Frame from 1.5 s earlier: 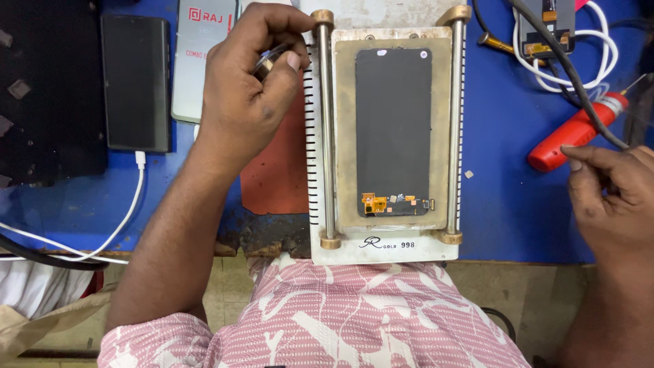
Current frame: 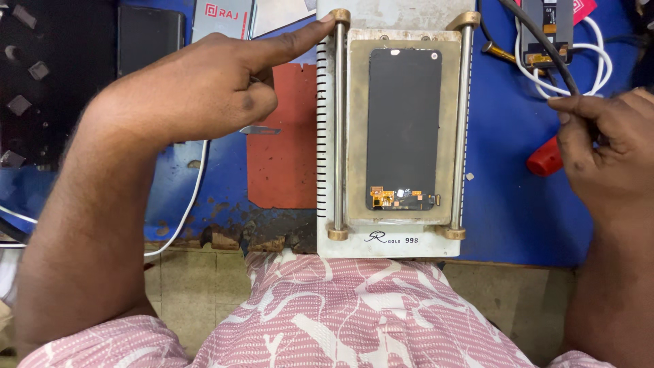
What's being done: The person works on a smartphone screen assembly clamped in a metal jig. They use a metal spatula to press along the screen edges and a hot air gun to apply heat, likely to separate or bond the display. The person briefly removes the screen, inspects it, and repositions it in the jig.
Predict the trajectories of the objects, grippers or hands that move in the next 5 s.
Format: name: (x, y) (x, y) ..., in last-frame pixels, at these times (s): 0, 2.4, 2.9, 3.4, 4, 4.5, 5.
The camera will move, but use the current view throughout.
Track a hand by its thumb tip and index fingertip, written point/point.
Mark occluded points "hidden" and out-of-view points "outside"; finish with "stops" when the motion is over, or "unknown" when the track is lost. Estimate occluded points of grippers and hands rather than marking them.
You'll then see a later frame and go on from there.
left hand: (254, 100)/(321, 18) (322, 131)/(340, 98) (289, 170)/(307, 145) (242, 232)/(263, 207) (205, 247)/(225, 226) (206, 230)/(229, 207) (213, 219)/(234, 198)
right hand: (573, 120)/(562, 115) (635, 10)/(634, 26) (599, 37)/(583, 29) (537, 64)/(529, 55) (495, 49)/(502, 42) (504, 61)/(510, 56) (519, 62)/(500, 41)

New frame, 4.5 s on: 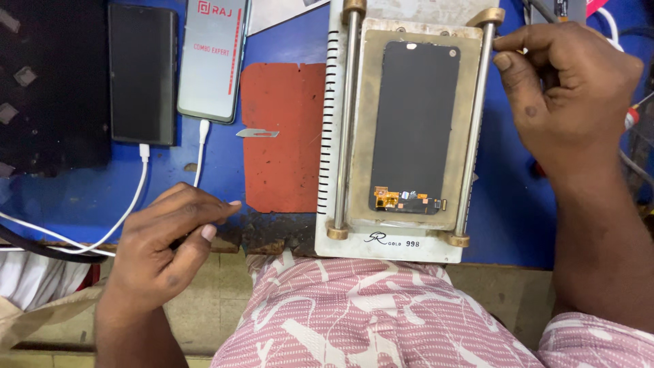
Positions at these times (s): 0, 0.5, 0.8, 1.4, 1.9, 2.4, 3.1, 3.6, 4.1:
small yellow spool of thin cutting wire: hidden hidden hidden hidden hidden hidden (178, 159) (158, 100) (172, 88)
left hand: (205, 231)/(228, 208) (212, 221)/(232, 198) (220, 212)/(240, 192) (239, 198)/(261, 178) (259, 180)/(279, 150) (236, 174)/(255, 143) (198, 158)/(215, 123) (174, 116)/(189, 67) (179, 106)/(198, 58)
right hand: (508, 56)/(515, 50) (524, 57)/(505, 34) (528, 64)/(501, 32) (548, 87)/(502, 41) (536, 83)/(536, 56) (525, 74)/(525, 65) (510, 95)/(499, 90) (511, 105)/(500, 107) (516, 110)/(514, 116)

